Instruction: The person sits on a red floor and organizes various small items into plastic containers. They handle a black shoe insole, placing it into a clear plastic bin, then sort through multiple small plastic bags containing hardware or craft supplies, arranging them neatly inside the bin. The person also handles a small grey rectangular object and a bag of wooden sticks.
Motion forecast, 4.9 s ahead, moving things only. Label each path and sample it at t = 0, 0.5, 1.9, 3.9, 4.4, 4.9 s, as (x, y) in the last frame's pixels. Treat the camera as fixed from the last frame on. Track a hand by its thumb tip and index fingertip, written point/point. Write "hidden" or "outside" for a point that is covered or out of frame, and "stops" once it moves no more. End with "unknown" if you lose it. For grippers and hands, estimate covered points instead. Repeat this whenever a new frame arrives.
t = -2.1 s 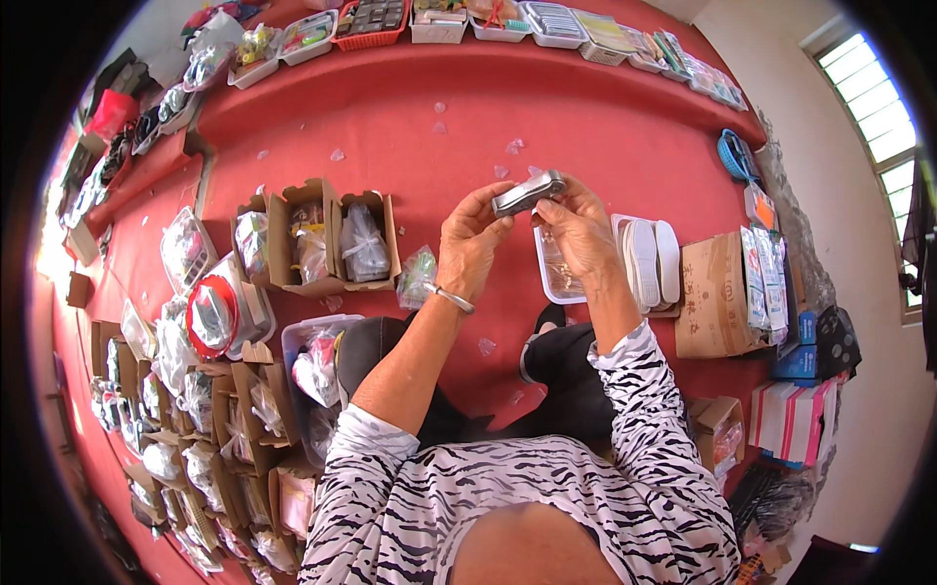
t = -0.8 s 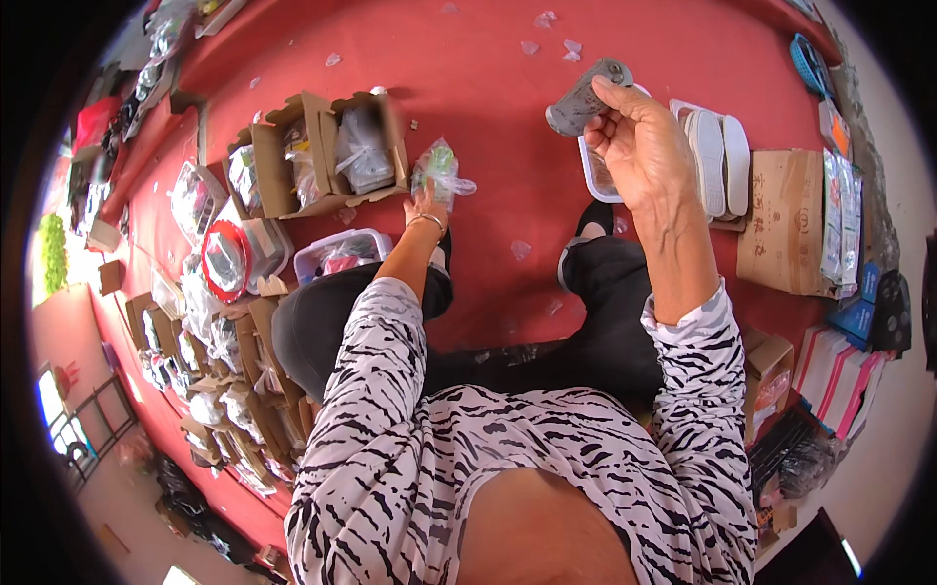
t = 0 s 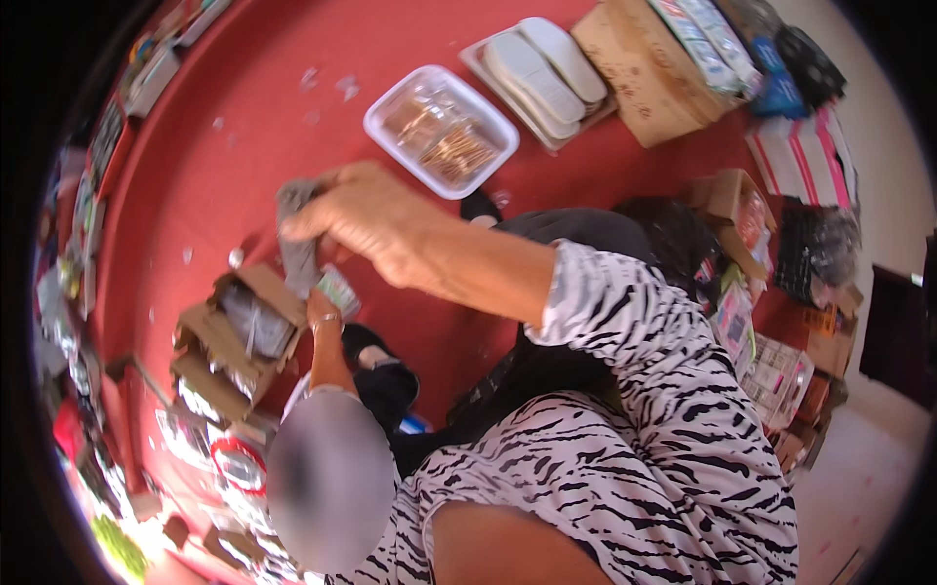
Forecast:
small grey rectangular metal object: (299, 234) (332, 157) (264, 204) (305, 262) (447, 98) (503, 78)
small clear bag of green items: (337, 291) (344, 262) (242, 273) hidden (410, 131) (472, 100)
left hand: (326, 291)/(325, 286) (317, 276)/(316, 273) (218, 302)/(212, 290) (331, 210)/(332, 192) (238, 266)/(236, 250) (234, 266)/(231, 249)
right hand: (292, 218)/(292, 214) (323, 136)/(328, 144) (247, 249)/(250, 243) (288, 282)/(288, 251) (422, 96)/(421, 97) (473, 69)/(479, 73)

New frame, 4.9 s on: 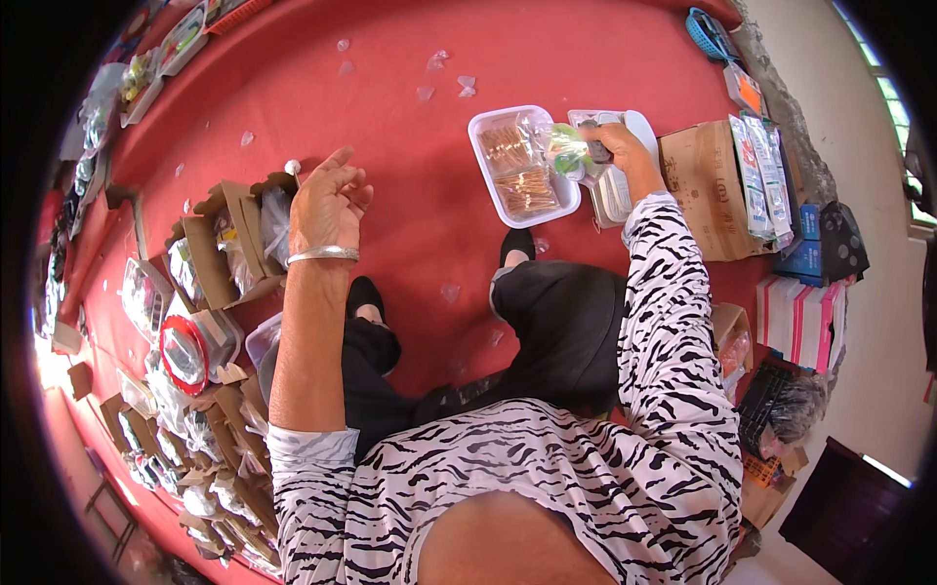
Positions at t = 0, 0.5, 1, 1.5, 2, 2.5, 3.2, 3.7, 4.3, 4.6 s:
small grey rectangular metal object: (597, 146) (583, 164) (579, 158) (447, 111) (380, 193) (376, 210) (386, 213) (367, 216) (385, 200) (389, 200)
small clear bag of green items: (567, 151) (559, 174) (536, 189) stops
clear bag of dark grey items: (277, 224) (277, 224) (277, 224) (277, 224) (277, 224) (281, 220) (291, 226) (250, 218) (185, 236) (232, 247)
left hand: (346, 162)/(345, 149) (356, 163)/(359, 148) (392, 177)/(397, 161) (362, 175)/(360, 156) (294, 208)/(274, 202) (311, 219)/(304, 217) (304, 205)/(306, 206) (224, 226)/(219, 234) (153, 253)/(151, 245) (209, 228)/(202, 240)
right hand: (580, 128)/(581, 133) (570, 151)/(574, 156) (563, 145)/(569, 147) (434, 92)/(437, 98) (357, 170)/(365, 177) (355, 197)/(365, 194) (364, 194)/(372, 194) (340, 209)/(353, 210) (357, 187)/(365, 188) (366, 186)/(371, 188)

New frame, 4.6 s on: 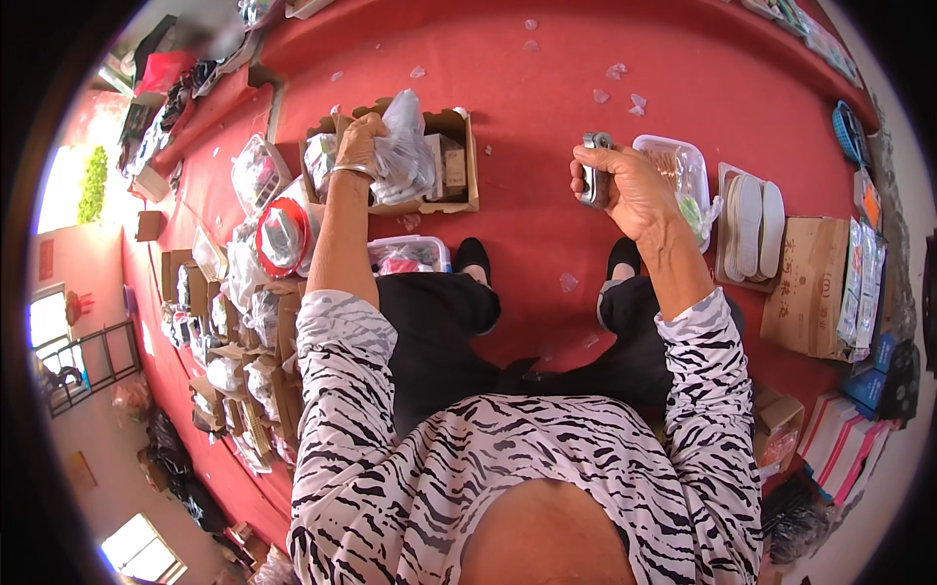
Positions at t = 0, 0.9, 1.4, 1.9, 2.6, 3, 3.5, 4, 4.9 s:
small grey rectangular metal object: (596, 170) (594, 165) (576, 172) (579, 167) (572, 168) (569, 173) (569, 162) (559, 169) (598, 152)
clear bag of dark grey items: (401, 151) (454, 156) (445, 174) stops
knotted clear bag of reddish items: (381, 173) (381, 173) (381, 173) (379, 167) (348, 158) (325, 146) (351, 129) (349, 168) (490, 152)
left hand: (384, 125)/(373, 131) (442, 148)/(441, 145) (415, 140)/(407, 137) (403, 164)/(401, 161) (344, 153)/(347, 150) (307, 151)/(316, 142) (322, 129)/(337, 117) (322, 165)/(328, 167) (478, 150)/(468, 153)
right hand: (582, 149)/(583, 153) (593, 145)/(584, 145) (585, 150)/(576, 151) (579, 151)/(572, 150) (573, 151)/(566, 151) (565, 156)/(560, 155) (579, 132)/(559, 141) (552, 155)/(539, 150) (566, 138)/(572, 135)

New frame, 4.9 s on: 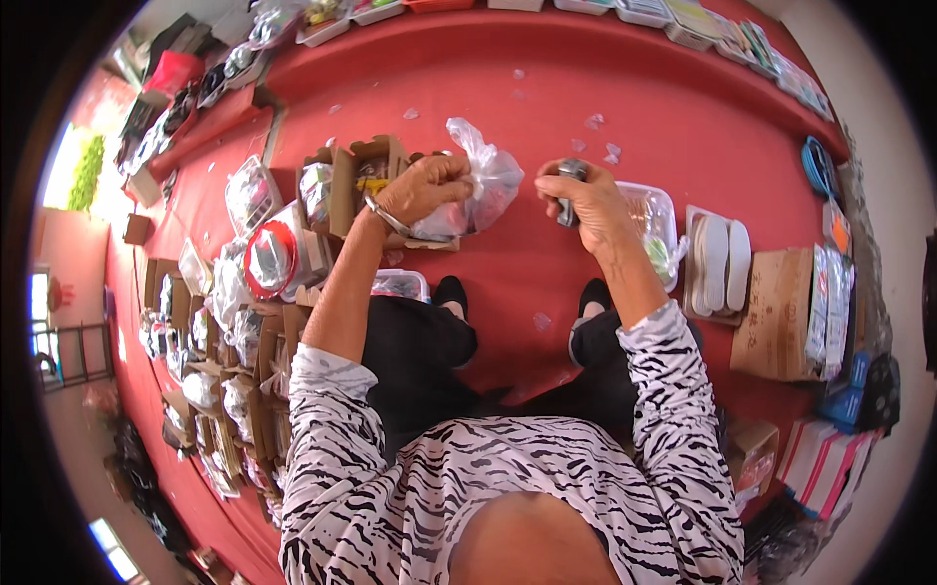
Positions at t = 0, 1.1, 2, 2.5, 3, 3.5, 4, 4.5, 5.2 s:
small grey rectangular metal object: (568, 192) (605, 175) (648, 178) (591, 182) (618, 174) (588, 166) (579, 173) (587, 173) (631, 171)
knotted clear bag of reddish items: (479, 187) (558, 215) (559, 202) (529, 231) (568, 217) (552, 200) (533, 207) (544, 202) (581, 204)
left hand: (466, 188)/(456, 190) (558, 202)/(557, 198) (558, 185)/(558, 189) (553, 195)/(548, 207) (562, 204)/(564, 193) (526, 181)/(516, 165) (493, 144)/(503, 150) (490, 135)/(493, 159) (540, 193)/(528, 185)
right hand: (541, 180)/(547, 177) (578, 181)/(582, 188) (611, 174)/(607, 162) (576, 187)/(580, 182) (592, 177)/(594, 179) (582, 174)/(584, 177) (568, 188)/(572, 183) (563, 186)/(568, 186) (605, 170)/(609, 186)

